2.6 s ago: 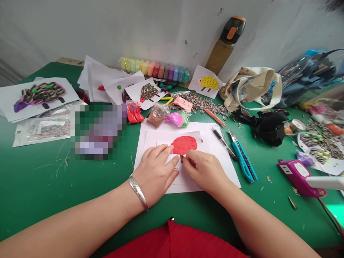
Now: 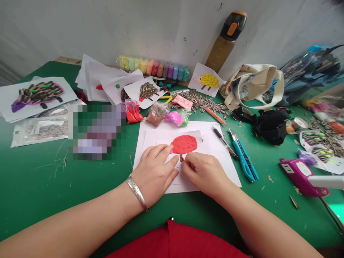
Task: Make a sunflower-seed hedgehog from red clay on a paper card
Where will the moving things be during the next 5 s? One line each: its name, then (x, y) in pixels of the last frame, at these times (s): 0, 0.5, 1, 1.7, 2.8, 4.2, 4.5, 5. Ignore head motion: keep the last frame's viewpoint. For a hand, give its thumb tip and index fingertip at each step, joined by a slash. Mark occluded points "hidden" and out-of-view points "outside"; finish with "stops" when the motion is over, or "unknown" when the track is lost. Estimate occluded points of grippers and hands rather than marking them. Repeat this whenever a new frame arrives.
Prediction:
sunflower seed: (183, 159) (183, 160) (182, 162) (206, 141) (200, 148) (186, 152) stops
right hand: (188, 161)/(193, 170) (188, 162)/(193, 171) (189, 164)/(194, 171) (210, 146)/(213, 153) (204, 149)/(204, 150) (193, 155)/(188, 159) (193, 156)/(189, 161) (193, 157)/(190, 161)

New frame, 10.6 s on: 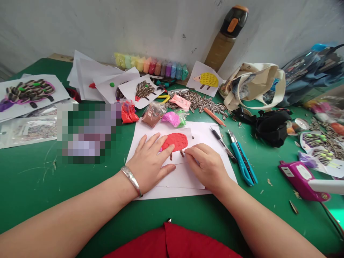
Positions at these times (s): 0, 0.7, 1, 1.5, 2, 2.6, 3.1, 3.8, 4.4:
sunflower seed: (184, 151) (183, 150) (185, 150) (187, 153) (185, 153) (178, 156) (175, 155) (175, 156) (173, 161)
right hand: (189, 153)/(184, 156) (190, 153)/(183, 156) (190, 153)/(184, 155) (192, 156)/(186, 157) (191, 155)/(185, 157) (184, 158)/(178, 159) (182, 156)/(177, 159) (182, 156)/(179, 160) (180, 162)/(177, 165)

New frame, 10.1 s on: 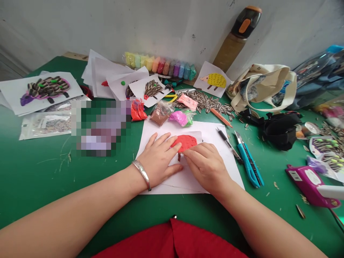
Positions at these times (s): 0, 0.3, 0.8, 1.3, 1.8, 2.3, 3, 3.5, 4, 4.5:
paper card with red clay hedgehog: (182, 147) (182, 147) (182, 147) (182, 147) (182, 147) (183, 148) (184, 153) (181, 154) stops
sunflower seed: (182, 153) (183, 153) (181, 154) (215, 135) (213, 141) hidden hidden hidden (213, 142) hidden
left hand: (182, 166)/(181, 146) (182, 165)/(180, 146) (182, 166)/(180, 146) (179, 164)/(182, 144) (177, 162)/(183, 142) (180, 162)/(182, 136) (170, 142)/(172, 134) (156, 150)/(169, 150) (162, 145)/(169, 140) (163, 146)/(169, 144)
right hand: (189, 155)/(185, 160) (189, 156)/(186, 160) (188, 157)/(184, 161) (220, 138)/(215, 139) (220, 141)/(214, 146) (204, 137)/(194, 131) (206, 142)/(195, 140) (200, 142)/(191, 142) (219, 134)/(212, 131) (207, 130)/(199, 131)

